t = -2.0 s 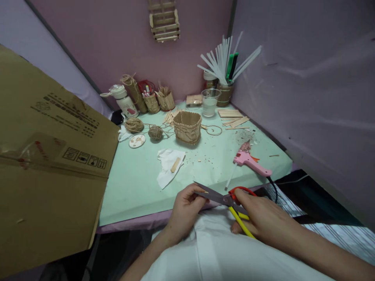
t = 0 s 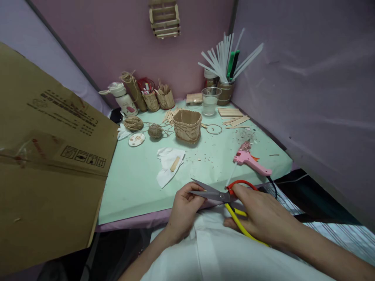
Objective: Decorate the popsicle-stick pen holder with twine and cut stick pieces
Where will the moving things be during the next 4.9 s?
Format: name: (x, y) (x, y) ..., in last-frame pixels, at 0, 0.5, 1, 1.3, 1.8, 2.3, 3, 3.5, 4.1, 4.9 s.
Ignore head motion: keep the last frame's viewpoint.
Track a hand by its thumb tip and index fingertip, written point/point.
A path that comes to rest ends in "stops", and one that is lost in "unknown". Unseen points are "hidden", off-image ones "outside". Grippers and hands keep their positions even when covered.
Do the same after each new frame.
right hand: (228, 218)/(234, 202) (227, 213)/(236, 203) (227, 215)/(236, 202) (228, 214)/(237, 202) (230, 205)/(238, 202) (226, 213)/(235, 200) (227, 216)/(234, 202) (228, 212)/(235, 205) (229, 214)/(237, 201) (228, 216)/(237, 202)

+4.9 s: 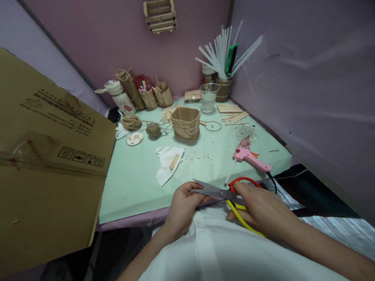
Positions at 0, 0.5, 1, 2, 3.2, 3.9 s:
left hand: (208, 194)/(204, 189) (208, 196)/(204, 191) (210, 193)/(206, 189) (203, 189)/(197, 179) (202, 192)/(191, 173) (202, 197)/(193, 174)

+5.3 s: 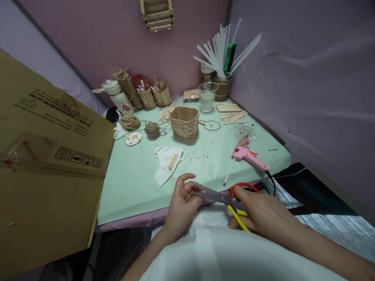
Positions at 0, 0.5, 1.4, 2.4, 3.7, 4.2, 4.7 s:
scissors with red and yellow handles: (226, 200) (230, 189) (224, 196) stops
left hand: (201, 199)/(194, 177) (203, 189)/(197, 178) (202, 189)/(198, 186) stops
right hand: (231, 218)/(239, 205) (231, 206)/(238, 201) (226, 213)/(234, 201) (227, 208)/(234, 202) (227, 207)/(232, 203) (226, 211)/(234, 200) (226, 211)/(235, 200)

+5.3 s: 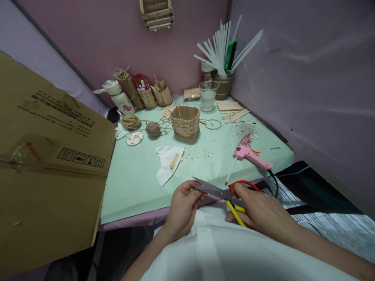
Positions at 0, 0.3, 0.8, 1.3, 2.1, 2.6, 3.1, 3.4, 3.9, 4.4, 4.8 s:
left hand: (203, 188)/(200, 186) (204, 189)/(200, 186) (204, 189)/(202, 186) (202, 184)/(201, 182) (201, 188)/(193, 176) (202, 187)/(195, 179) (202, 187)/(195, 180) (203, 188)/(195, 180) (202, 187)/(196, 180) (200, 184)/(199, 183) (202, 185)/(199, 185)

